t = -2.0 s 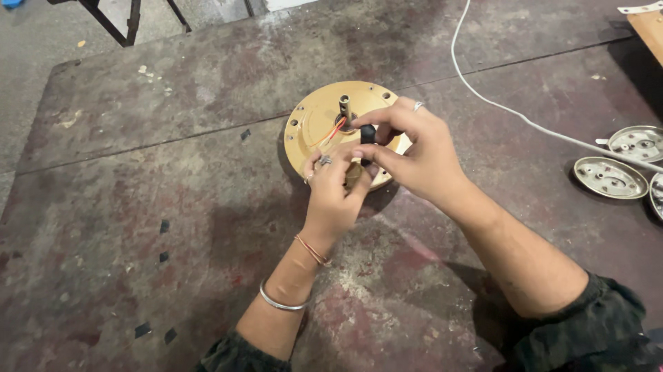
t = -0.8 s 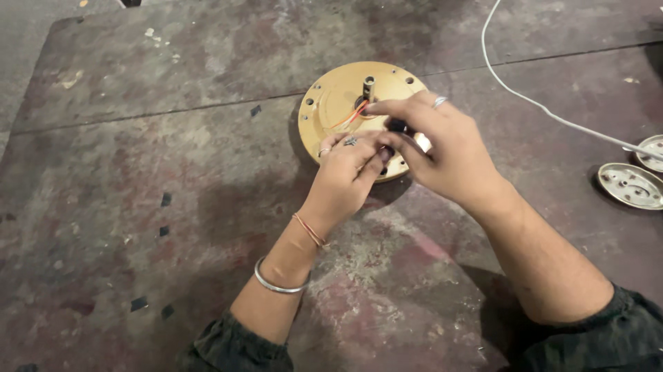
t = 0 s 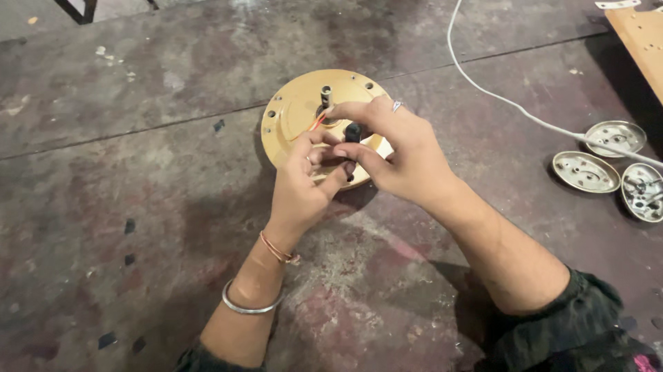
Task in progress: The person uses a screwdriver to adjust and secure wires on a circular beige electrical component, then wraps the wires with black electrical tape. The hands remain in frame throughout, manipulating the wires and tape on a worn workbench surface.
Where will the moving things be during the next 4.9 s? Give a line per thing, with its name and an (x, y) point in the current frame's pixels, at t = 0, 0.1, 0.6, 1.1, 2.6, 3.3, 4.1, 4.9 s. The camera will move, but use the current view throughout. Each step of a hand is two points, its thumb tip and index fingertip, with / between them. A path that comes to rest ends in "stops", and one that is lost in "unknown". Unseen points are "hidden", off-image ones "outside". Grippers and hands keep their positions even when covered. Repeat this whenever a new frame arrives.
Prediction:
left hand: (348, 167)/(342, 146) (354, 169)/(344, 152) (353, 174)/(345, 143) (355, 169)/(356, 150) (354, 166)/(351, 145) (356, 162)/(349, 146) (358, 175)/(347, 152) (350, 166)/(346, 144)
right hand: (352, 149)/(337, 112) (344, 145)/(339, 113) (354, 144)/(344, 116) (348, 167)/(353, 115) (355, 148)/(333, 109) (344, 162)/(323, 128) (343, 150)/(335, 116) (345, 142)/(339, 121)

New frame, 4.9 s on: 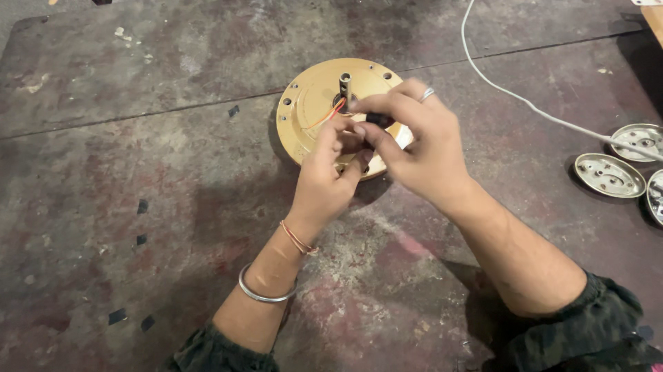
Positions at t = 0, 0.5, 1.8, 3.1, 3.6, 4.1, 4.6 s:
left hand: (367, 152)/(363, 130) (364, 148)/(365, 127) (375, 160)/(373, 140) (361, 151)/(368, 145) (371, 159)/(366, 141) (366, 155)/(370, 138) (360, 157)/(364, 142)
right hand: (365, 127)/(360, 105) (377, 126)/(356, 108) (372, 135)/(361, 102) (359, 143)/(350, 98) (365, 132)/(360, 93) (367, 133)/(360, 98) (369, 146)/(349, 109)

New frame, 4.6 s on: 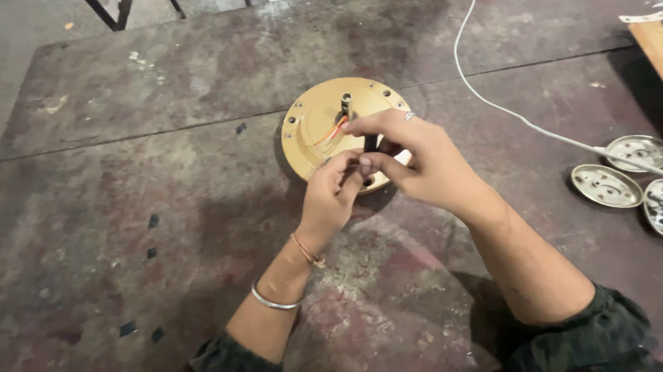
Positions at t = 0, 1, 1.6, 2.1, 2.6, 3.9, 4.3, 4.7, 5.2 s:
black-handled screwdriver: (370, 157) (372, 159) (369, 159) (364, 158) (360, 161) (345, 162) (357, 138) (361, 154) (365, 149)
left hand: (362, 172)/(366, 158) (375, 173)/(371, 157) (365, 170)/(371, 155) (365, 172)/(368, 156) (370, 173)/(360, 165) (364, 162)/(349, 150) (367, 167)/(331, 135) (375, 169)/(352, 142) (377, 182)/(353, 147)
right hand: (370, 162)/(351, 129) (360, 155)/(360, 126) (369, 152)/(356, 126) (366, 149)/(345, 119) (359, 150)/(349, 126) (331, 168)/(309, 139) (358, 133)/(343, 104) (358, 139)/(354, 100) (345, 127)/(343, 104)

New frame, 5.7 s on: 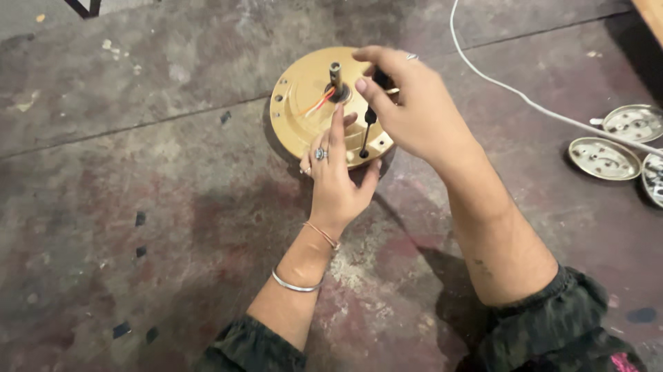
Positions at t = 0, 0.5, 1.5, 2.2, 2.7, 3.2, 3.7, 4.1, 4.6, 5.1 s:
black-handled screwdriver: (371, 114) (367, 120) (363, 117) (363, 113) (355, 120) (368, 114) (367, 116) (360, 119) (372, 114) (366, 115)
left hand: (376, 164)/(337, 106) (373, 167)/(339, 110) (371, 167)/(339, 110) (370, 159)/(348, 113) stops
right hand: (359, 83)/(358, 52) (365, 104)/(342, 77) (352, 82)/(340, 66) (357, 81)/(354, 42) (346, 96)/(338, 63) (357, 85)/(364, 63) (354, 90)/(357, 64) (348, 90)/(343, 65) (375, 77)/(363, 51) (354, 80)/(361, 59)

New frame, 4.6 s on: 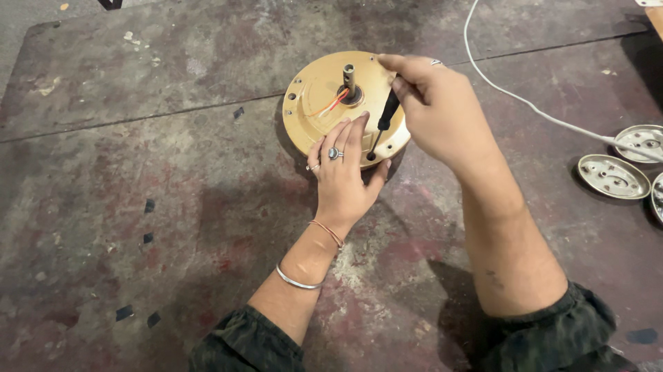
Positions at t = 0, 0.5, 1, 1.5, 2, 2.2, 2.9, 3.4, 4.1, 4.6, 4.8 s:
black-handled screwdriver: (386, 117) (380, 117) (381, 115) (385, 116) (384, 116) (383, 116) (378, 120) (375, 118) (362, 123) (375, 125) (376, 123)
left hand: (386, 163)/(362, 116) (387, 164)/(363, 117) (386, 163)/(362, 116) (386, 163)/(360, 114) (384, 165)/(358, 116) (383, 165)/(358, 117) (384, 165)/(362, 120) (383, 166)/(361, 121) (369, 133)/(354, 126) (377, 119)/(369, 109) (376, 126)/(365, 97)
right hand: (392, 80)/(381, 53) (370, 82)/(378, 62) (381, 79)/(379, 54) (382, 83)/(385, 61) (380, 82)/(390, 71) (384, 82)/(377, 53) (370, 84)/(368, 70) (369, 91)/(366, 57) (353, 106)/(345, 82) (372, 101)/(371, 78) (375, 103)/(373, 83)

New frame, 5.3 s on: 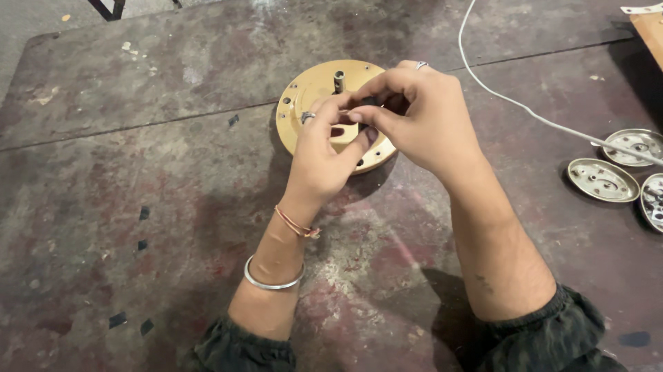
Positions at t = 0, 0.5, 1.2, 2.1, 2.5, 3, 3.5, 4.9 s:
left hand: (366, 134)/(360, 105) (362, 134)/(355, 103) (363, 133)/(350, 99) (360, 130)/(351, 106) (370, 138)/(356, 105) (359, 132)/(357, 113) (355, 127)/(354, 105) (360, 138)/(356, 102)
right hand: (358, 113)/(364, 93) (350, 116)/(364, 91) (358, 118)/(353, 87) (355, 121)/(352, 95) (361, 118)/(346, 95) (360, 111)/(349, 88) (352, 111)/(360, 82) (346, 122)/(372, 93)

